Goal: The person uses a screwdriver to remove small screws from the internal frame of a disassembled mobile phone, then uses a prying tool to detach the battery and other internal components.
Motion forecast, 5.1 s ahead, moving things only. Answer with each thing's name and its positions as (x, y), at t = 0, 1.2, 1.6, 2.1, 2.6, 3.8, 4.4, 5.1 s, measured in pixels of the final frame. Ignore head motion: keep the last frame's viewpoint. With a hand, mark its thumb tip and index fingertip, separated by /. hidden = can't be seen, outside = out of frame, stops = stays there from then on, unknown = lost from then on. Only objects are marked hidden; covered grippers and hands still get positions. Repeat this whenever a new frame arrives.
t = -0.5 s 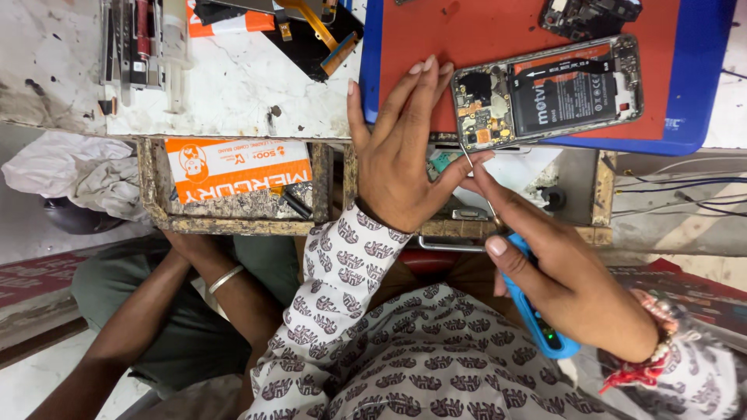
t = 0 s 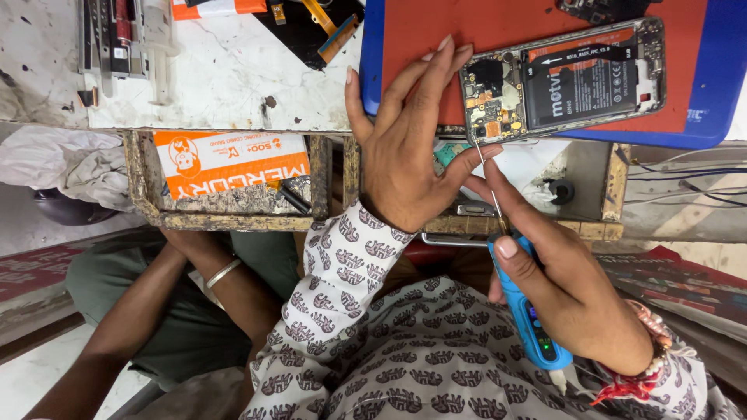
blue electric tool with metal tip: (524, 299) (493, 285) (492, 286) (495, 285) (494, 284) (494, 285) (495, 285) (491, 253)
opened smartphone with exposed battery: (563, 82) (577, 73) (576, 74) (575, 74) (572, 75) stops
left hand: (495, 153)/(437, 46) (497, 147)/(436, 51) (493, 147)/(436, 54) (489, 149)/(438, 60) (489, 148)/(442, 64) (482, 150)/(444, 60) (475, 151)/(443, 65) (473, 157)/(446, 63)
right hand: (499, 243)/(494, 163) (480, 235)/(486, 164) (477, 234)/(483, 163) (479, 231)/(482, 163) (478, 233)/(481, 165) (477, 233)/(480, 167) (476, 234)/(480, 165) (470, 198)/(478, 120)

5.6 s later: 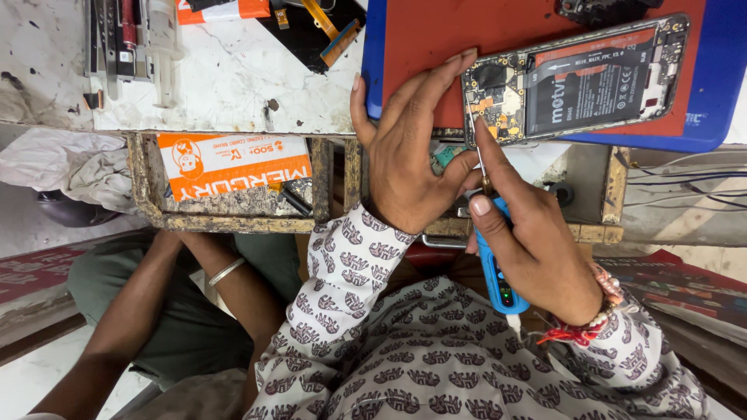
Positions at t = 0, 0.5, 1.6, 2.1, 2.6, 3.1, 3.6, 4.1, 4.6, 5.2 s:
blue electric tool with metal tip: (494, 252) (492, 249) (495, 249) (494, 246) (496, 247) (496, 247) (497, 248) (498, 256) (498, 257) (510, 250)

